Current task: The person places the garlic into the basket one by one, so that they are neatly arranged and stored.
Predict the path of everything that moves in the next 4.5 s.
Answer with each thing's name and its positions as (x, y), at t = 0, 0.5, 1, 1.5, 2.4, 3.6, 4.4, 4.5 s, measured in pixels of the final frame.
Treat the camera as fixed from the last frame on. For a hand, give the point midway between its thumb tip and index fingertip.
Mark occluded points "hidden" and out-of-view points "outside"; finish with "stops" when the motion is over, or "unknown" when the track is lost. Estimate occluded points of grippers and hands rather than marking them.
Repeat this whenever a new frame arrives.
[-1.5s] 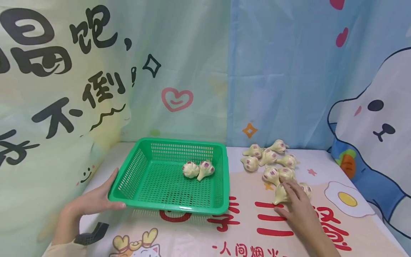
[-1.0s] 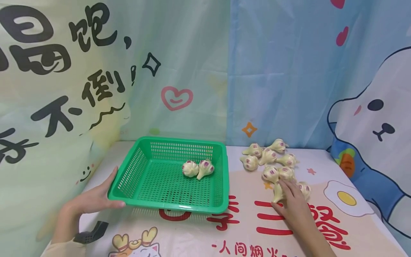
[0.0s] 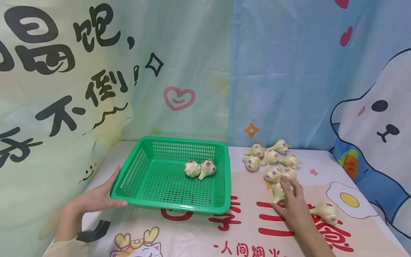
white garlic bulb with purple marks: (279, 191) (278, 190) (278, 190) (277, 190) (266, 183) (253, 180) (240, 176) (239, 176)
right hand: (278, 191) (279, 189) (278, 190) (277, 191) (268, 182) (255, 180) (243, 178) (242, 178)

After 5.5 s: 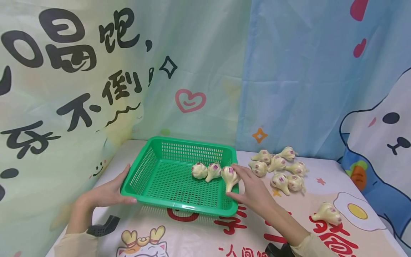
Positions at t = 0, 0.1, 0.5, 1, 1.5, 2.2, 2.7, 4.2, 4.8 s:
white garlic bulb with purple marks: (230, 176) (229, 176) (226, 174) (219, 171) (212, 169) (201, 158) (195, 155) (187, 163) (186, 165)
right hand: (233, 178) (232, 177) (229, 174) (222, 171) (216, 169) (205, 159) (201, 155) (193, 164) (192, 166)

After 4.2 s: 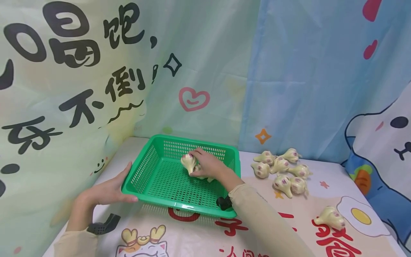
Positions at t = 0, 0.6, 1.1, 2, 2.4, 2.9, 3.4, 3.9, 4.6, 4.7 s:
right hand: (195, 163) (194, 165) (194, 166) (194, 165) (196, 158) (211, 147) (245, 152) (300, 171) (328, 202) (329, 205)

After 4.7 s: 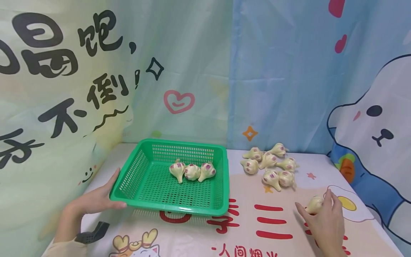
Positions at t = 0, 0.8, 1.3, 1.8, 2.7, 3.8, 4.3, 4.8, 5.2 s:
white garlic bulb with purple marks: (316, 205) (316, 205) (317, 206) (316, 206) (316, 203) (312, 199) (310, 197) (301, 195) (292, 192)
right hand: (315, 195) (316, 203) (316, 202) (318, 202) (318, 201) (316, 201) (314, 199) (304, 196) (295, 194)

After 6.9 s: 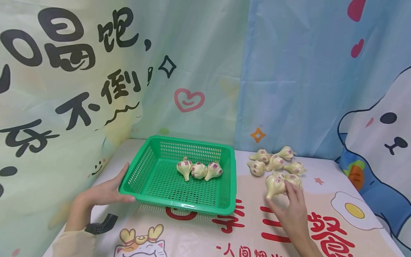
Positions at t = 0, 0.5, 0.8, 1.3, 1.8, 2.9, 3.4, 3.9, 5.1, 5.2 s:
white garlic bulb with purple marks: (275, 184) (269, 181) (265, 179) (258, 177) (248, 176) (233, 175) (226, 174) (219, 175) (206, 177) (204, 177)
right hand: (278, 188) (272, 185) (268, 183) (261, 180) (252, 180) (237, 179) (230, 177) (224, 176) (211, 177) (209, 177)

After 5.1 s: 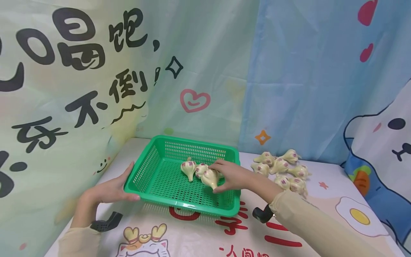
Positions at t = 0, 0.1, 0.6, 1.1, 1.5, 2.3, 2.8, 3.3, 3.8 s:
white garlic bulb with purple marks: (210, 178) (208, 178) (201, 171) (192, 161) (184, 155) (177, 157) (176, 162) stops
right hand: (215, 178) (213, 178) (204, 172) (197, 162) (190, 156) (184, 159) (181, 163) stops

